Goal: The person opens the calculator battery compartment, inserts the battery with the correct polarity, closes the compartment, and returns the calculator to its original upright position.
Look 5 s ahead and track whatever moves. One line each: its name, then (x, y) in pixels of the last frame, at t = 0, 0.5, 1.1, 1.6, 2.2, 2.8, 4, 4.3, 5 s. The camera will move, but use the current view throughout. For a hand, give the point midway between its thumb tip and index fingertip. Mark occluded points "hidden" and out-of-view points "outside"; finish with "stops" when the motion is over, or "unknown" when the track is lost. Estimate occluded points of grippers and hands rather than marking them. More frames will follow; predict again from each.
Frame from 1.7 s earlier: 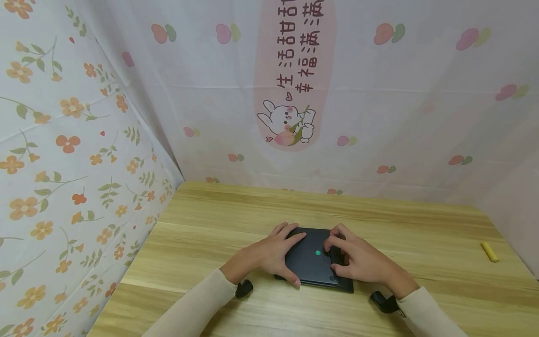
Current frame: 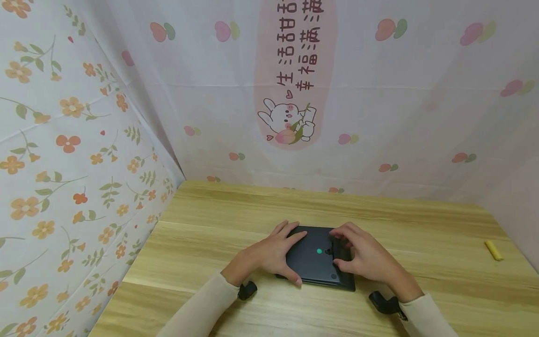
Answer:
black battery cover: (339, 249) (339, 248) (340, 248) (343, 247) (344, 247) (344, 247) (347, 247) (350, 247) (357, 247)
right hand: (334, 249) (337, 250) (339, 249) (341, 249) (342, 249) (342, 249) (346, 250) (349, 250) (356, 249)

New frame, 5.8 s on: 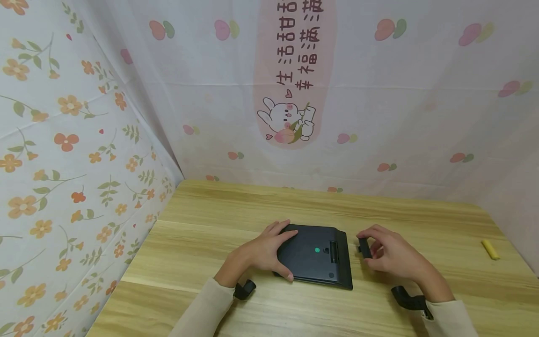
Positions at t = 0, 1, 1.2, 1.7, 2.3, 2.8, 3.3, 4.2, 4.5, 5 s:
black battery cover: (365, 248) (380, 245) (384, 246) (391, 248) (394, 249) stops
right hand: (364, 251) (377, 250) (381, 250) (389, 252) (393, 253) stops

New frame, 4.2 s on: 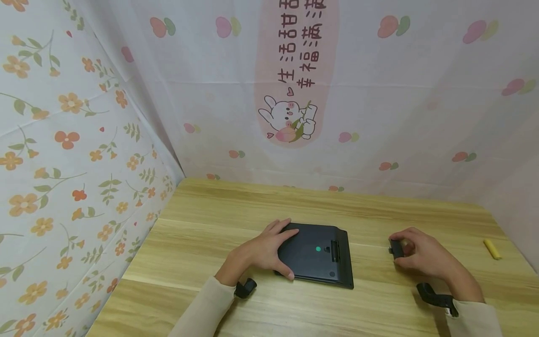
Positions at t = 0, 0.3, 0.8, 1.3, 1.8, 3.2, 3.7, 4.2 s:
right hand: (396, 252) (396, 252) (396, 252) (396, 251) (395, 252) (396, 251) (400, 249) (426, 245)

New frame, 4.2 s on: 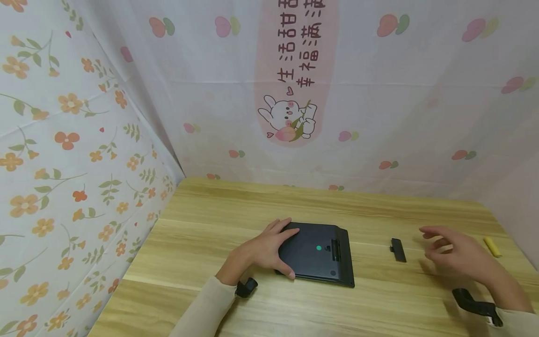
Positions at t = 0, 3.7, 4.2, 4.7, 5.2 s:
yellow battery: (492, 246) hidden (479, 241) (463, 239) (446, 237)

